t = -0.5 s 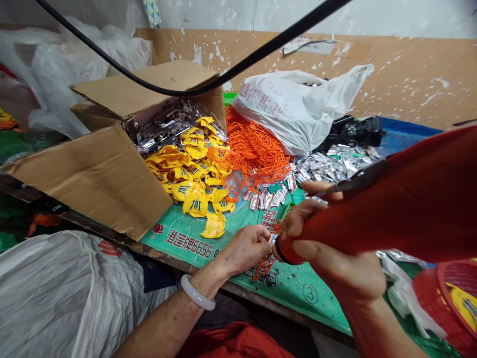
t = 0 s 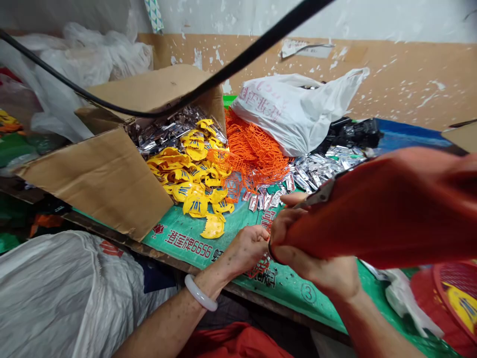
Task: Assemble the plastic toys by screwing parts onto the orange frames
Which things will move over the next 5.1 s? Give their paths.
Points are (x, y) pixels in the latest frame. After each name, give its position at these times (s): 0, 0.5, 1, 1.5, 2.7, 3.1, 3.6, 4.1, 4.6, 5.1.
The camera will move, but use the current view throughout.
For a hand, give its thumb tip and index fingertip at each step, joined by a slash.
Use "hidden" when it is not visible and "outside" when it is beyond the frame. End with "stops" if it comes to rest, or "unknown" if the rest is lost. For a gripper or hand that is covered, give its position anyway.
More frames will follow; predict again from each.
orange electric screwdriver: hidden hidden (459, 173) (473, 148) stops
orange toy car frame with teal cabin: (264, 257) (264, 247) (257, 249) (266, 264) (214, 287) (192, 296) (240, 272) (248, 230) (250, 238) (248, 243)
yellow toy car hood: (214, 226) (214, 226) (214, 226) (214, 226) (214, 226) (213, 221) (231, 224) (255, 229) (266, 231) (265, 237)
left hand: (277, 247)/(275, 250) (269, 241)/(265, 243) (253, 232)/(247, 239) (266, 251)/(266, 256) (208, 258)/(217, 255) (177, 259)/(198, 258) (235, 233)/(249, 227) (254, 231)/(256, 215) (259, 241)/(259, 222) (258, 244)/(258, 225)
right hand: (270, 246)/(291, 250) (323, 247)/(336, 190) unknown

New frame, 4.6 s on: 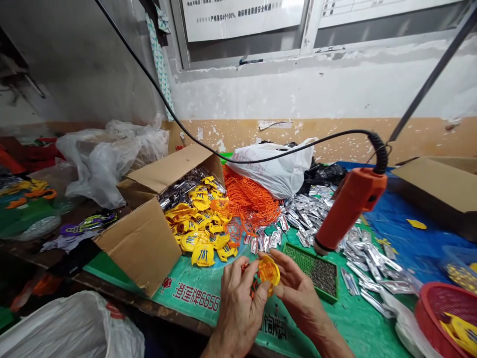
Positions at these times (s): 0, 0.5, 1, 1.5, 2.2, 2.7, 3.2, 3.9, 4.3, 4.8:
orange toy car frame with teal cabin: (255, 279) (254, 285) (256, 284) (256, 284) (254, 287) (261, 299) (253, 323) (257, 323) (257, 327) (255, 320)
yellow toy car hood: (268, 271) (268, 278) (269, 280) (270, 279) (271, 280) (275, 282) (267, 286) (268, 282) (267, 285) (265, 280)
left hand: (263, 282)/(261, 263) (263, 285)/(261, 266) (261, 289)/(262, 271) (263, 289)/(263, 271) (263, 290)/(263, 273) (264, 293)/(261, 267) (266, 288)/(273, 284) (265, 287)/(266, 288) (269, 292)/(265, 290) (263, 283)/(261, 277)
right hand: (276, 289)/(272, 253) (276, 291)/(270, 261) (275, 288)/(271, 262) (274, 286)/(274, 262) (274, 285)/(275, 265) (278, 281)/(277, 263) (269, 280)/(266, 260) (269, 280)/(271, 270) (269, 284)/(270, 272) (269, 279)/(269, 267)

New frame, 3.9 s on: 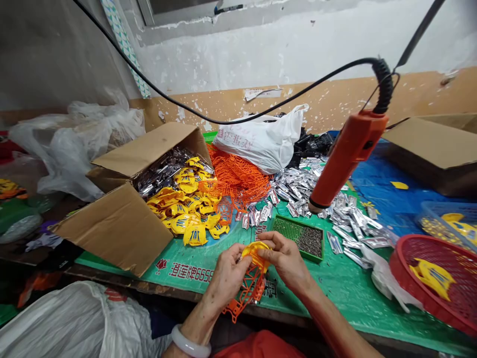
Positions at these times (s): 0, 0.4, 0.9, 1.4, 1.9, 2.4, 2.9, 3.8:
orange toy car frame with teal cabin: (247, 288) (247, 292) (245, 286) (231, 244) (225, 239) (242, 274) (250, 288) (254, 278)
yellow toy car hood: (256, 253) (256, 255) (254, 251) (255, 233) (250, 226) (249, 235) (260, 253) (261, 249)
left hand: (253, 257)/(255, 258) (257, 261)/(254, 260) (252, 254)/(250, 249) (252, 255)/(252, 238) (248, 247)/(251, 232) (247, 239)/(246, 255) (258, 253)/(257, 260) (265, 248)/(266, 253)
right hand: (257, 251)/(259, 242) (257, 254)/(258, 244) (257, 250)/(257, 239) (257, 230)/(262, 221) (251, 227)/(254, 220) (255, 246)/(251, 229) (262, 259)/(263, 243) (333, 189)/(360, 163)

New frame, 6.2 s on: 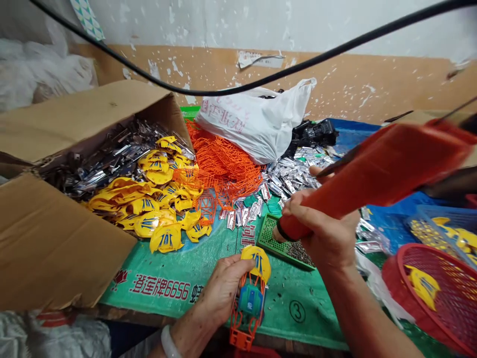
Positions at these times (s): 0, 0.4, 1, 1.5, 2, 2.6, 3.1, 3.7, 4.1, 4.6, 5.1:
orange electric screwdriver: (365, 177) (373, 202) (359, 209) (355, 209) (363, 212) (388, 186) (336, 195) (324, 197) (333, 197) (380, 221) (362, 219)
orange toy car frame with teal cabin: (249, 304) (250, 306) (250, 305) (250, 305) (250, 307) (245, 299) (250, 298) stops
yellow toy car hood: (256, 263) (257, 265) (257, 265) (256, 264) (256, 265) (249, 258) (253, 258) (251, 256) stops
left hand: (260, 261)/(260, 266) (262, 263)/(261, 268) (263, 264)/(258, 269) (263, 264)/(255, 272) (263, 264)/(262, 269) (252, 256)/(255, 260) (256, 256)/(259, 258) (254, 256)/(256, 258) stops
right hand: (290, 205)/(296, 206) (281, 228)/(307, 183) (272, 233)/(279, 238) (272, 233)/(281, 236) (272, 235)/(286, 220) (295, 215)/(307, 218) (277, 215)/(285, 217) (272, 216)/(278, 219) (278, 212)/(285, 215) (290, 243)/(311, 194) (280, 242)/(299, 198)

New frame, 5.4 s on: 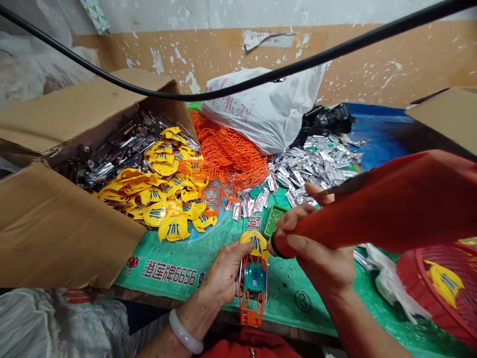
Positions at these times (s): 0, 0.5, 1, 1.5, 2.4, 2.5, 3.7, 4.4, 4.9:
orange electric screwdriver: (384, 205) (383, 216) (410, 214) (353, 188) (337, 192) (334, 192) (386, 220) (379, 221) (376, 227)
orange toy car frame with teal cabin: (253, 282) (250, 283) (252, 283) (250, 288) (252, 289) (252, 290) (263, 296) (264, 295) (259, 295)
yellow toy car hood: (254, 245) (253, 247) (255, 247) (259, 249) (261, 251) (261, 252) (263, 256) stops
left hand: (258, 245)/(260, 245) (258, 246)/(258, 247) (257, 244)/(257, 245) (259, 248)/(261, 251) (261, 250)/(263, 256) (261, 251)/(263, 257) (267, 265)/(264, 259) stops
right hand: (285, 232)/(300, 201) (277, 236)/(295, 206) (293, 235)/(316, 188) (288, 209)/(295, 211) (280, 210)/(288, 214) (279, 210)/(287, 214) (298, 250)/(313, 194) (279, 253)/(290, 230) (272, 251)/(288, 217)

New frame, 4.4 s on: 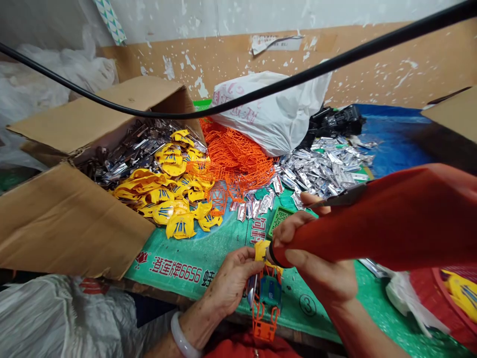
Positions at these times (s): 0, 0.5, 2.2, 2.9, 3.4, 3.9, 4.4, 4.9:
orange electric screwdriver: (384, 223) (381, 229) (437, 234) (334, 262) (388, 268) (467, 263) (439, 253) (401, 222)
orange toy car frame with teal cabin: (267, 295) (262, 294) (225, 276) (228, 273) (222, 273) (218, 275) stops
yellow toy car hood: (266, 255) (264, 255) (217, 250) (220, 248) (218, 258) stops
left hand: (271, 262)/(267, 259) (270, 264)/(265, 261) (215, 265)/(216, 255) (221, 257)/(221, 257) (247, 285)/(257, 279) (280, 289)/(287, 289) (274, 285)/(279, 294) (267, 279)/(271, 258)
right hand: (282, 252)/(294, 230) (275, 251)/(292, 218) (327, 259)/(332, 253) (273, 278)/(283, 276) (296, 283)/(304, 281) (322, 281)/(326, 279) (312, 276)/(320, 262) (311, 248)/(328, 217)

